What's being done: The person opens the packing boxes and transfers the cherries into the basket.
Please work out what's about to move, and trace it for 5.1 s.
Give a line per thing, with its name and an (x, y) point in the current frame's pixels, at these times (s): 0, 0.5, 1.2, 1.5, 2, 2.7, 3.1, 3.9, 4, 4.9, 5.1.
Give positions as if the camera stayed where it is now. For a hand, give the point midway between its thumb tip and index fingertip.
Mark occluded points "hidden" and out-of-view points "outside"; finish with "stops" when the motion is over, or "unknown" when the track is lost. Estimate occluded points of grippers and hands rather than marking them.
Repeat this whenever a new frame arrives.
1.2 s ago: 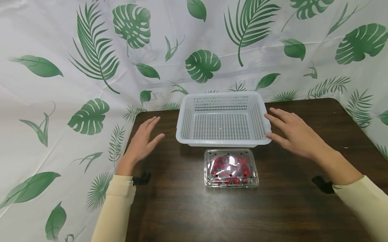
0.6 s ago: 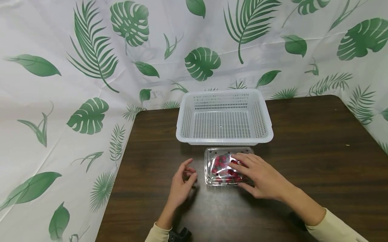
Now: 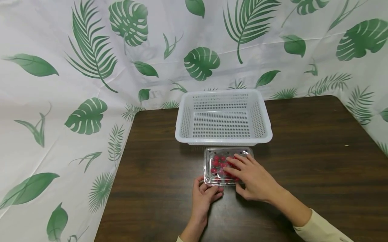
clear plastic clamshell box: (229, 167) (229, 166) (228, 166) (228, 167) (228, 168) (228, 170) (226, 174) (230, 180) (233, 180) (242, 181) (242, 178)
left hand: (215, 181) (216, 180) (216, 178) (215, 178) (215, 178) (214, 179) (211, 180) (205, 181) (204, 180) (204, 168) (205, 165)
right hand: (232, 176) (233, 176) (230, 177) (229, 178) (229, 179) (228, 176) (231, 167) (252, 160) (257, 161) (284, 178) (282, 178)

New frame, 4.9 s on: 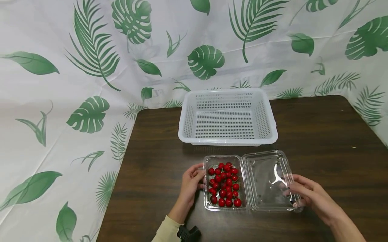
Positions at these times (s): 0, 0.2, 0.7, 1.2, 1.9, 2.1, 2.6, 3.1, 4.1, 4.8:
clear plastic clamshell box: (246, 182) (246, 179) (245, 175) (244, 172) stops
left hand: (207, 168) (208, 165) (207, 160) (207, 157) (206, 163) (207, 170) (208, 175) stops
right hand: (289, 180) (287, 180) (282, 175) (283, 172) (293, 166) (293, 161) (243, 168) (227, 184) (224, 182) (236, 152)

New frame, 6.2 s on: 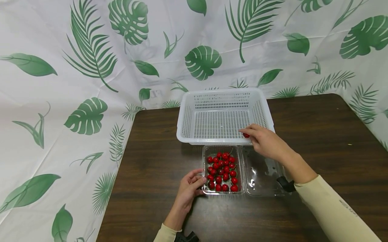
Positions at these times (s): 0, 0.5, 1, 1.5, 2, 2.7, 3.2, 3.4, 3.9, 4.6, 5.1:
red cherry: (246, 135) (220, 125) stops
red cherry: hidden hidden hidden hidden hidden hidden hidden (217, 165) (234, 140) (241, 134) (237, 126)
right hand: (246, 135) (244, 136) (219, 166) (213, 176) (214, 175) (215, 174) (217, 169) (220, 162) (234, 142) (241, 136) (239, 137)

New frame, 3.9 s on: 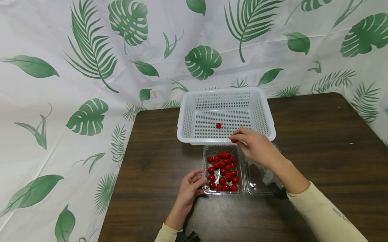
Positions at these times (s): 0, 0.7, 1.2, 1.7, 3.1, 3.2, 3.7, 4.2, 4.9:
red cherry: (234, 141) (241, 134) (236, 126) stops
red cherry: hidden hidden hidden hidden hidden hidden hidden (223, 169) (242, 134)
right hand: (234, 142) (242, 136) (239, 138) (221, 172) (224, 182) (222, 181) (222, 176) (225, 165) (243, 136)

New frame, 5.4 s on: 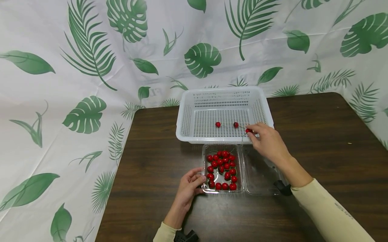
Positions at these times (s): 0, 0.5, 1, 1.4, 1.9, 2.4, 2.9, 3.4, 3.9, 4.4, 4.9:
red cherry: hidden hidden hidden hidden hidden hidden hidden (227, 153) (232, 147) (236, 140) (240, 134)
right hand: (249, 131) (249, 131) (227, 153) (226, 160) (223, 167) (222, 171) (220, 168) (229, 152) (242, 138) (245, 135) (245, 135)

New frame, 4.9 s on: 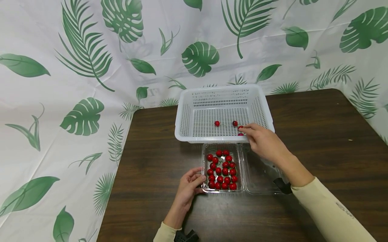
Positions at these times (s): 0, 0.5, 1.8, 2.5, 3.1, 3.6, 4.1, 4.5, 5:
red cherry: hidden hidden hidden hidden (221, 167) (240, 138) (247, 132) (246, 132) (243, 134)
right hand: (244, 134) (231, 150) (219, 180) (220, 178) (222, 168) (241, 141) (247, 134) stops

